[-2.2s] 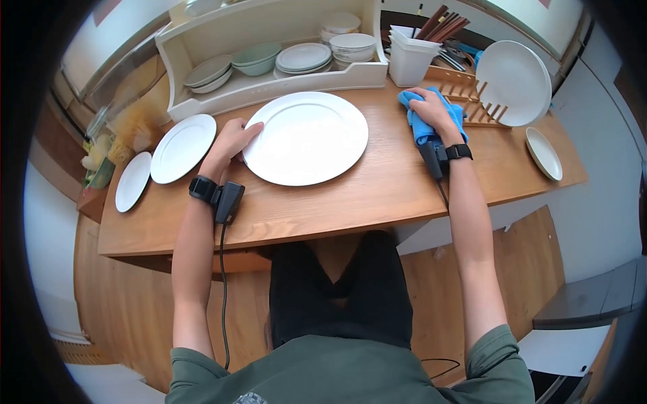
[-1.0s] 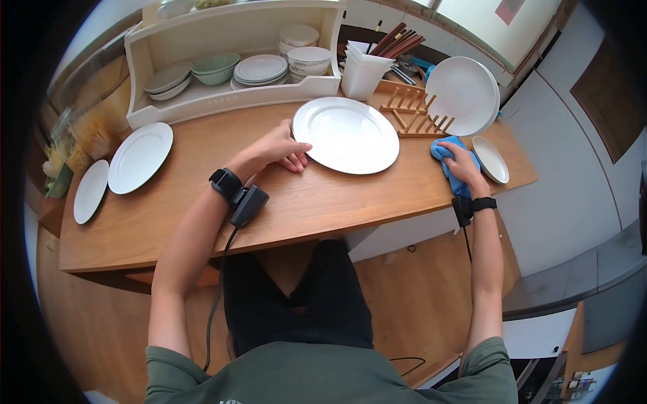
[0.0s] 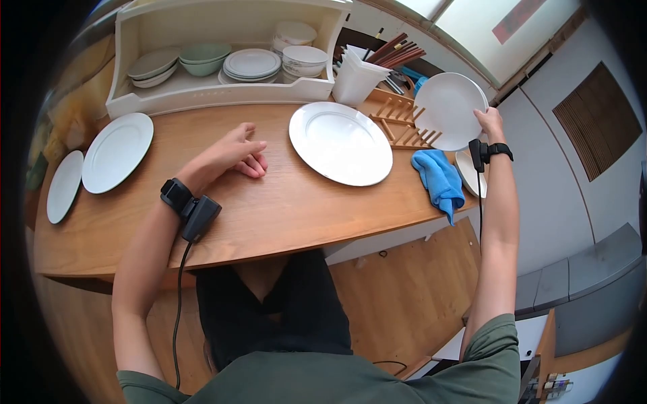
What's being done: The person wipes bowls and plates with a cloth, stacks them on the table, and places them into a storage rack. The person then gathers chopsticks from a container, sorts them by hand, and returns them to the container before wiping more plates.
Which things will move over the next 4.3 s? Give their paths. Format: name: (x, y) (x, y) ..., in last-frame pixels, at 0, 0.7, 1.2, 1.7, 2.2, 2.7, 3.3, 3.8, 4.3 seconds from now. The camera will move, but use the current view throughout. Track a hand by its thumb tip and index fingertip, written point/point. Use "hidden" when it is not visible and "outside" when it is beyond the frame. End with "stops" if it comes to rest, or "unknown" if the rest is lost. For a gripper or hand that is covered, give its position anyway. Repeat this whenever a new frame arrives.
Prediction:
blue cloth: (439, 180) (439, 180) (439, 180) (439, 180) (439, 180) (439, 180) (421, 155) (198, 151) (257, 104)
large plain white plate: (450, 111) (456, 105) (470, 64) (247, 113) (238, 126) (225, 135) (220, 145) (221, 140) (223, 149)
left hand: (264, 141)/(252, 128) (266, 140)/(265, 134) (258, 118)/(262, 123) (163, 99)/(194, 96) (168, 109)/(188, 107) (168, 116)/(183, 117) (165, 126)/(179, 127) (153, 118)/(176, 119) (164, 117)/(185, 123)
right hand: (473, 110)/(479, 112) (479, 96)/(486, 96) (514, 80)/(515, 78) (303, 93)/(301, 88) (285, 112)/(284, 105) (420, 138)/(428, 130) (428, 152)/(428, 151) (188, 186)/(162, 176) (218, 107)/(208, 95)

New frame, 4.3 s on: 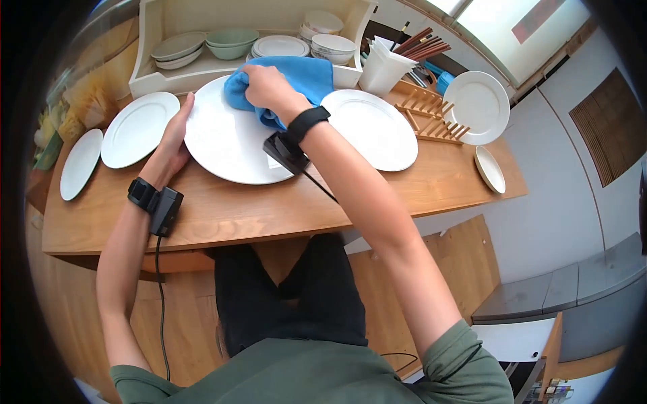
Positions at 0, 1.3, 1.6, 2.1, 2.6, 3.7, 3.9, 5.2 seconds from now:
blue cloth: (288, 85) (294, 97) (252, 95) (259, 145) (295, 106) (228, 113) (238, 93) (252, 93)
left hand: (193, 93)/(213, 101) (188, 95)/(210, 102) (182, 94)/(209, 102) (185, 95)/(206, 102) (188, 96)/(208, 104) (177, 91)/(209, 97) stops
right hand: (249, 87)/(238, 75) (269, 94)/(251, 80) (206, 105)/(198, 89) (281, 185)/(237, 168) (281, 98)/(272, 85) (208, 140)/(181, 124) (207, 108)/(189, 93) (207, 103)/(203, 90)

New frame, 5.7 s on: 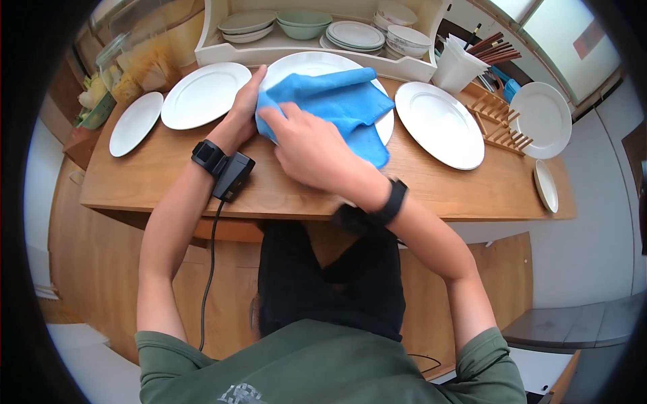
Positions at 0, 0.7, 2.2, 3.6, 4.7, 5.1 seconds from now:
blue cloth: (329, 109) (381, 94) (349, 31) (371, 50) (374, 63) (325, 75)
large plain white plate: (326, 107) (325, 102) (324, 71) (316, 72) stops
left hand: (263, 65)/(282, 78) (278, 74)/(284, 73) (241, 47)/(265, 45) (243, 46)/(265, 52) (253, 51)/(269, 56) (222, 50)/(258, 56)
right hand: (289, 142)/(275, 119) (364, 78)/(352, 62) (290, 67)/(274, 37) (324, 41)/(328, 12) (332, 46)/(347, 17) (258, 92)/(253, 52)

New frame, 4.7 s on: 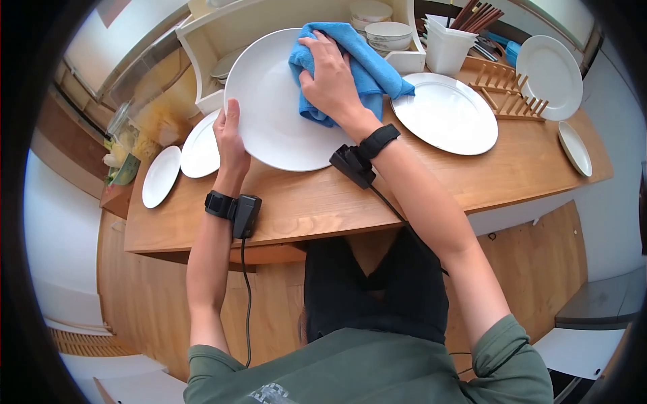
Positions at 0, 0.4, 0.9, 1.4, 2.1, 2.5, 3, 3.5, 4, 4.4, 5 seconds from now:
blue cloth: (349, 73) (299, 104) (356, 73) (300, 103) (351, 88) (362, 73) (328, 130) (374, 63) (341, 69) (309, 73) (294, 146)
large plain white plate: (297, 99) (298, 98) (294, 100) (294, 101) (282, 99) (275, 88) (270, 77) (291, 90) (295, 102) (300, 110) (298, 117)
left hand: (233, 100)/(252, 98) (206, 108)/(243, 100) (233, 99)/(248, 97) (208, 104)/(241, 100) (221, 102)/(233, 95) (209, 105)/(222, 94) (205, 108)/(218, 95) (222, 102)/(233, 95) (229, 104)/(243, 96) (234, 100)/(256, 97) (226, 102)/(260, 95)
right hand: (303, 71)/(306, 39) (245, 137)/(227, 106) (314, 68)/(308, 44) (250, 139)/(229, 111) (343, 79)/(338, 51) (367, 53)/(350, 53) (335, 85)/(310, 84) (383, 44)/(364, 42) (340, 59)/(344, 35) (283, 80)/(266, 54) (294, 180)/(254, 163)

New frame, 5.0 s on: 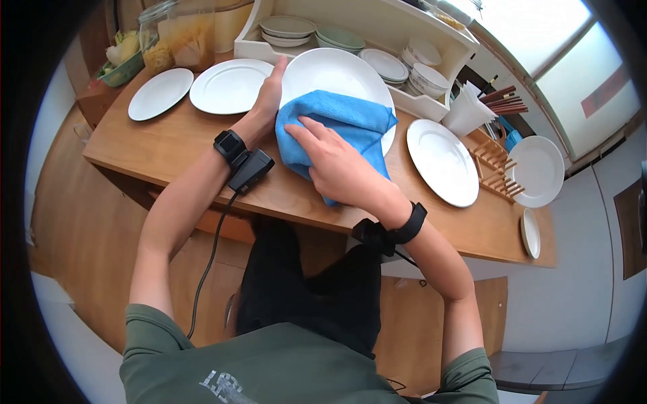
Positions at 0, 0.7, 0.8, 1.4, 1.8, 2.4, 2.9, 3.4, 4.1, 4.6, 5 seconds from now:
blue cloth: (337, 131) (356, 87) (352, 91) (319, 128) (377, 140) (321, 92) (345, 151) (473, 160) (453, 166) stops
large plain white plate: (336, 107) (344, 114) (343, 114) (335, 112) (336, 110) (337, 109) (341, 112) (339, 116) (342, 126) stops
left hand: (283, 57)/(312, 69) (293, 60)/(313, 79) (295, 61)/(314, 81) (290, 62)/(306, 78) (300, 72)/(310, 74) (295, 61)/(311, 76) (300, 75)/(306, 79) (299, 76)/(304, 82) (303, 86)/(306, 93) (300, 95)/(299, 83) (295, 105)/(308, 87)
right hand: (318, 161)/(292, 126) (336, 76)/(352, 55) (331, 76)/(347, 58) (315, 139)/(310, 107) (373, 133)/(375, 116) (304, 87)/(328, 71) (335, 163)/(338, 130) (466, 148)/(473, 127) (444, 160)/(450, 145) stops

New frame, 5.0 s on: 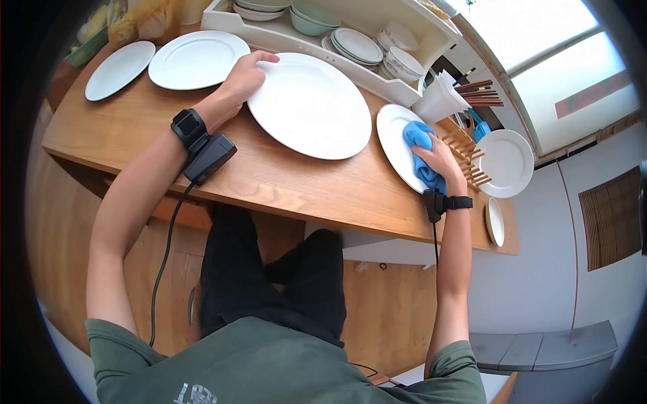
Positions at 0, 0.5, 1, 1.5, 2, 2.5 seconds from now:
blue cloth: (424, 154) (412, 150) (433, 160) (302, 124) (281, 75) (299, 128)
left hand: (262, 80)/(277, 62) (264, 84)/(280, 68) (261, 78)/(279, 62) (251, 43)/(266, 57) (252, 43)/(265, 58) (262, 76)/(260, 57)
right hand: (415, 148)/(420, 135) (405, 150)/(406, 128) (426, 161)/(425, 144) (294, 128)/(288, 105) (279, 72)/(287, 66) (295, 137)/(292, 107)

